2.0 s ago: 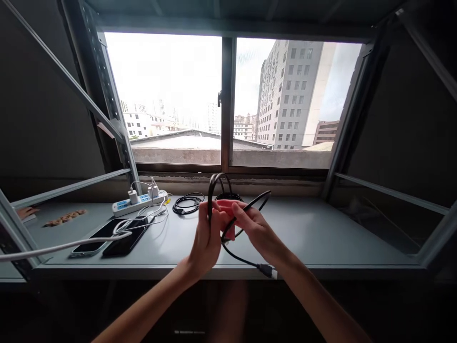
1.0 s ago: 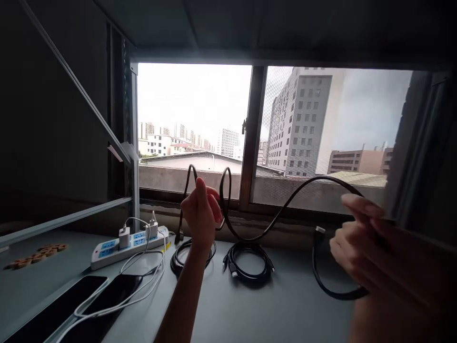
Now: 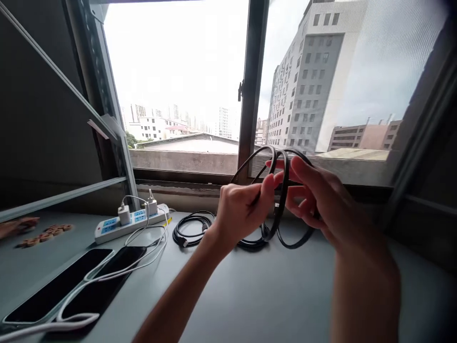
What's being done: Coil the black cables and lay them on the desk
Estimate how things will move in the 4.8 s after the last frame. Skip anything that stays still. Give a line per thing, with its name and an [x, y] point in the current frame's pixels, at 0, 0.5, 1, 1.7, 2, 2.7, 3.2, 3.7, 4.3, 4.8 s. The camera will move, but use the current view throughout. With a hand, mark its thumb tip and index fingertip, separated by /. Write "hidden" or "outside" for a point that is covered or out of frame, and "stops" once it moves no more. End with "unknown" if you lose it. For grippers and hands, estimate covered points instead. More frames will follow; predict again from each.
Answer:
black HDMI cable: [278, 193] [284, 190] [254, 200] [277, 184] [278, 181] [259, 175] [265, 185] [258, 192] [259, 192] [254, 199]
left hand: [271, 183]/[256, 220] [266, 192]/[257, 161] [231, 164]/[222, 189] [266, 189]/[268, 201] [269, 191]/[272, 220] [229, 157]/[231, 171] [244, 163]/[246, 180] [231, 148]/[243, 175] [247, 162]/[246, 169] [239, 160]/[238, 158]
right hand: [280, 166]/[269, 182] [284, 177]/[275, 174] [261, 174]/[262, 180] [287, 165]/[315, 205] [288, 167]/[316, 214] [272, 163]/[294, 136] [292, 158]/[306, 130] [287, 156]/[282, 151] [274, 160]/[273, 152] [269, 169]/[263, 159]

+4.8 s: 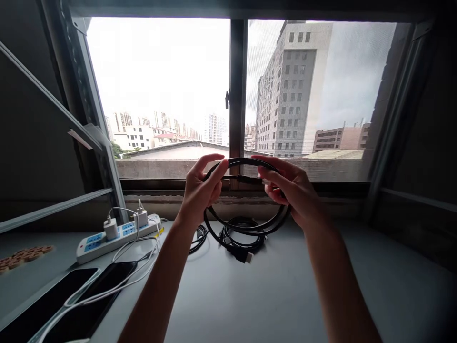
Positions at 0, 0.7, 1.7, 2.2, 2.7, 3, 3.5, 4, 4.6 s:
black HDMI cable: [246, 198] [251, 201] [254, 202] [249, 226] [248, 231] stops
black HDMI cable: [196, 237] [196, 237] [196, 237] [196, 237] [196, 237] [196, 237] [196, 237] [192, 244] [196, 259]
left hand: [230, 163]/[229, 162] [236, 164]/[231, 181] [236, 195]/[238, 191] unknown
right hand: [258, 169]/[252, 161] [264, 160]/[266, 159] [256, 178]/[263, 171] [255, 217]/[253, 210] [255, 222]/[255, 217] [254, 223]/[253, 219] [256, 218]/[260, 213] [275, 235]/[277, 235] [280, 232]/[282, 226]

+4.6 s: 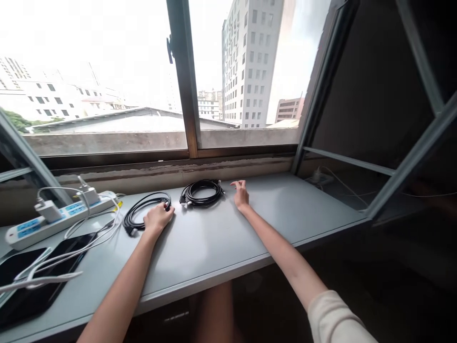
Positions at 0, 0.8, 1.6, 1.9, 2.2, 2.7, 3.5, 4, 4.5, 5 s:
left hand: [173, 207]/[168, 208] [179, 208]/[175, 214] [181, 211]/[178, 216] [181, 211]/[178, 216] [182, 211]/[179, 216] [180, 206]/[178, 212] [182, 205]/[180, 210] [183, 207]/[181, 213] [182, 205]/[180, 214] [179, 202]/[178, 209]
right hand: [231, 189]/[233, 185] [227, 195]/[229, 194] [232, 202]/[226, 205] [232, 202]/[226, 205] [232, 202]/[226, 205] [233, 202]/[227, 205] [224, 201]/[226, 203] stops

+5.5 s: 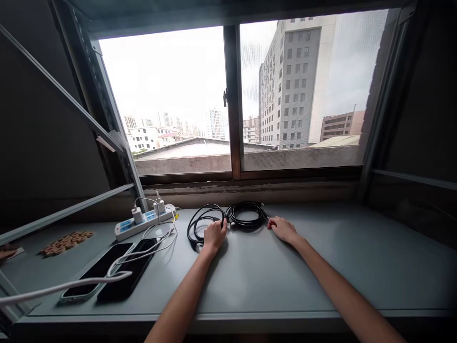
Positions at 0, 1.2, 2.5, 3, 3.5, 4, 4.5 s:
black HDMI cable: [206, 225] [208, 227] [205, 226] [201, 226] [199, 232] [195, 261] [193, 264]
left hand: [225, 220]/[224, 231] [228, 222]/[225, 231] [224, 218]/[223, 229] [222, 214]/[222, 213] [223, 212]/[221, 209] [230, 248]/[230, 239] [231, 254]/[224, 264]
right hand: [267, 225]/[269, 226] [275, 228]/[271, 232] [265, 226]/[268, 227] [257, 240]/[253, 242] [244, 244]/[241, 253] [246, 244]/[240, 252] [242, 255]/[245, 258]

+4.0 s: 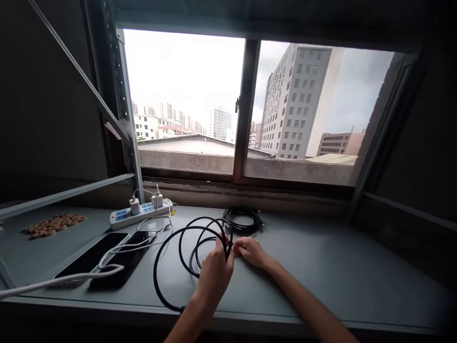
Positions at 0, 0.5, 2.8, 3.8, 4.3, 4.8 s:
black HDMI cable: [193, 259] [189, 262] [285, 188] [251, 180] [269, 190] [270, 193]
left hand: [228, 251]/[227, 242] [227, 257]/[218, 265] [245, 182]/[239, 199] [249, 157]/[245, 175] [278, 189]/[266, 202] [263, 177]/[261, 159]
right hand: [241, 248]/[234, 256] [236, 258]/[239, 262] [325, 159]/[311, 158] [283, 160]/[277, 161] [261, 175]/[261, 175] [274, 174]/[269, 162]

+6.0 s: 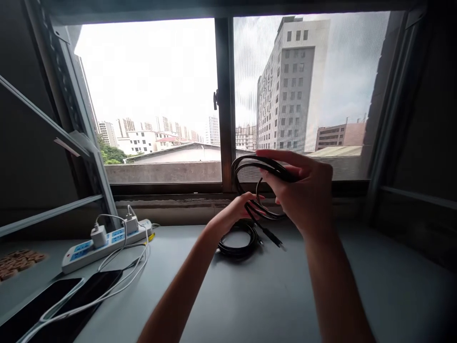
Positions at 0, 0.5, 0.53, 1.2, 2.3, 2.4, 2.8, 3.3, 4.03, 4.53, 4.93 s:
black HDMI cable: [261, 189] [245, 186] [246, 188] [236, 175] [230, 204] [233, 204] [237, 223] [244, 236] [240, 233] stops
left hand: [256, 195]/[264, 205] [237, 178]/[238, 175] [237, 180]/[238, 178] [211, 172]/[215, 183] [223, 172]/[211, 196] [225, 174]/[215, 196] [230, 199]/[227, 201] [230, 225]/[233, 222] [212, 238]/[208, 236] [212, 246]/[208, 240] [212, 248]/[208, 242]

